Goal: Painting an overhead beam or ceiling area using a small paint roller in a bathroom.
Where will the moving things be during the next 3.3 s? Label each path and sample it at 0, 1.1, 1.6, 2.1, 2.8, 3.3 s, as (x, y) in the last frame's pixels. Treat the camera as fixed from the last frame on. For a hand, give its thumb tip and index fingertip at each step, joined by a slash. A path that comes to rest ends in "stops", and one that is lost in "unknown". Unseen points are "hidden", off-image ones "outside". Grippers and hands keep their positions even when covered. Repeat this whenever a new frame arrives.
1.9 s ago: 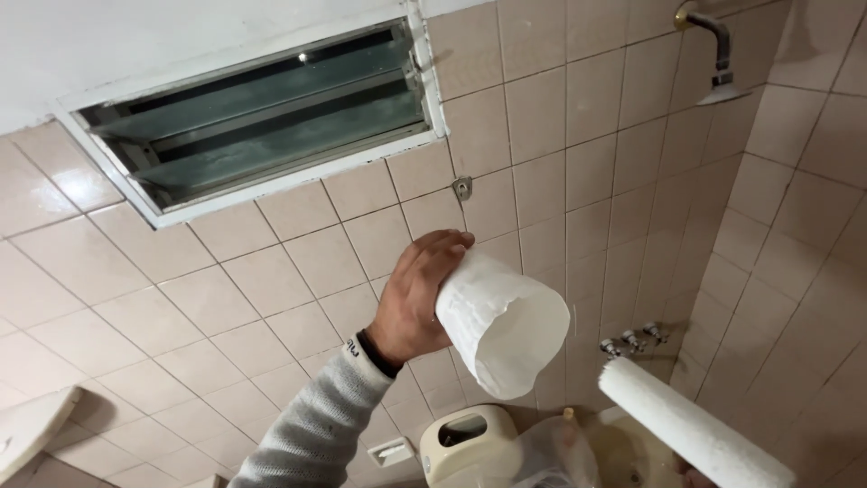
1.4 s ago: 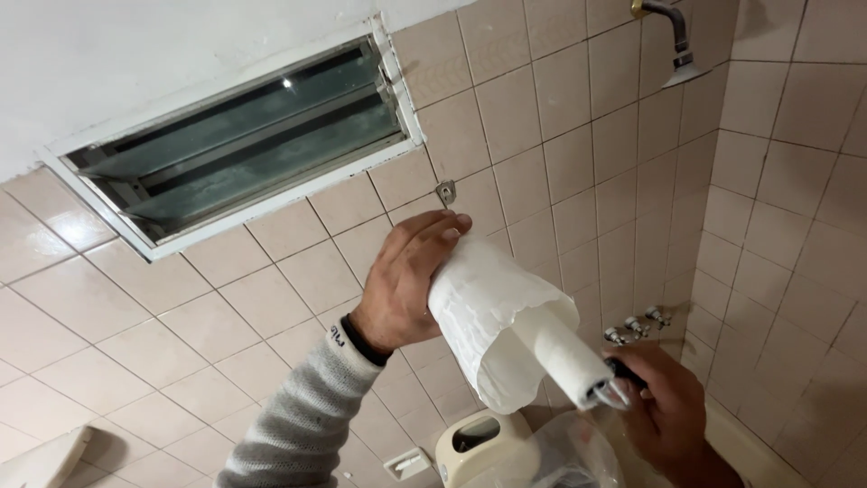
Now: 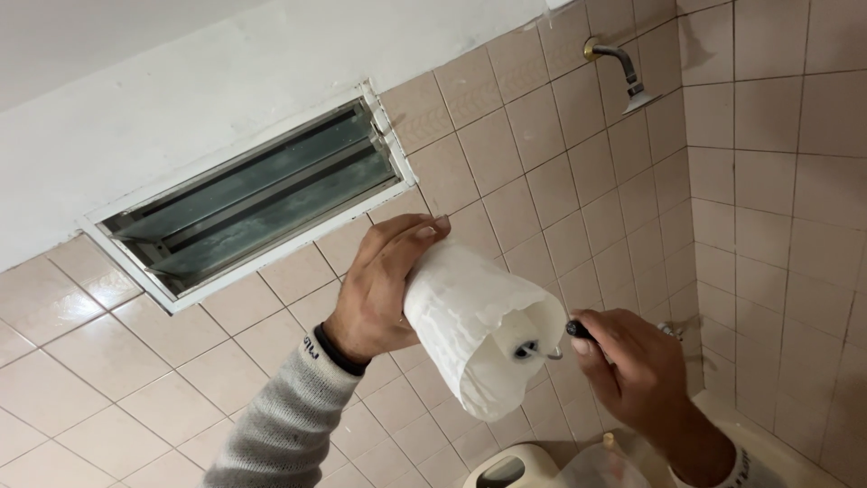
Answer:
white cut-off plastic paint container: (480, 325) (482, 345) (489, 358) (504, 368) (494, 349) (529, 340)
small paint roller with black handle: (522, 342) (500, 383) (517, 399) (503, 420) (531, 335) (552, 312)
left hand: (470, 301)/(428, 230) (474, 322)/(437, 253) (473, 326)/(440, 260) (490, 337)/(468, 276) (508, 369)/(457, 314) (543, 363)/(495, 330)
right hand: (578, 337)/(578, 314) (551, 386)/(546, 365) (609, 368)/(604, 335) (576, 408)/(573, 382) (598, 402)/(583, 399) (627, 352)/(611, 369)

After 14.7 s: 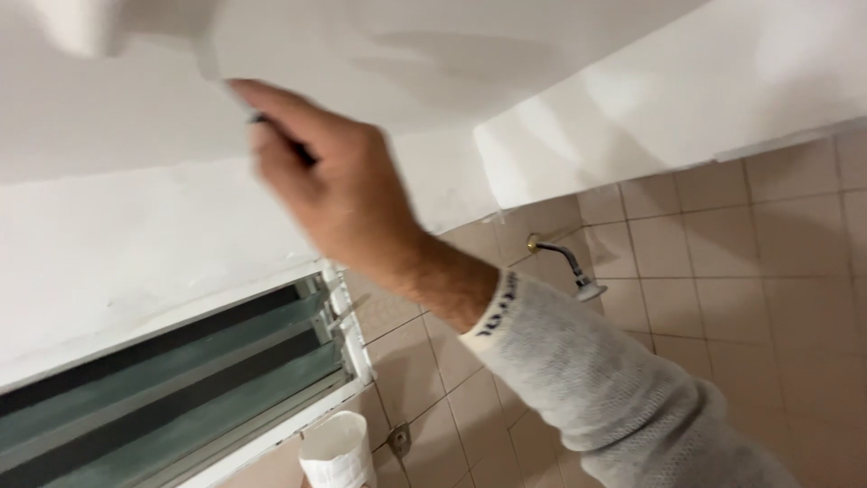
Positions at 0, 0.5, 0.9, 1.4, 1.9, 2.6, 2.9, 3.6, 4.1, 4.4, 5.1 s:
small paint roller with black handle: (81, 24) (430, 378) outside outside outside outside outside outside outside outside outside
right hand: (258, 141)/(238, 85) (517, 462)/(507, 448) unknown

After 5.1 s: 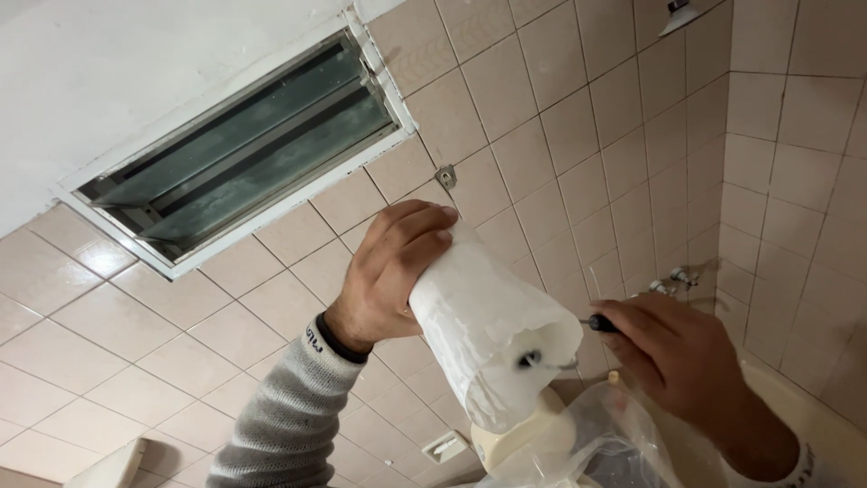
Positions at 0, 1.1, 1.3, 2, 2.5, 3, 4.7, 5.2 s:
white cut-off plastic paint container: (490, 328) (499, 330) (506, 331) (505, 305) (485, 305) (496, 266) hidden hidden
small paint roller with black handle: (526, 358) (536, 365) (535, 366) (527, 322) (520, 289) (510, 236) outside outside
left hand: (472, 287)/(445, 235) (473, 278)/(453, 224) (481, 288)/(460, 228) (493, 309)/(457, 275) (499, 326)/(452, 299) (508, 288)/(468, 266) unknown
right hand: (602, 332)/(599, 303) (608, 323)/(610, 294) (599, 339)/(595, 312) (536, 410)/(525, 409) (550, 354)/(538, 366) (562, 273)/(546, 290) outside outside

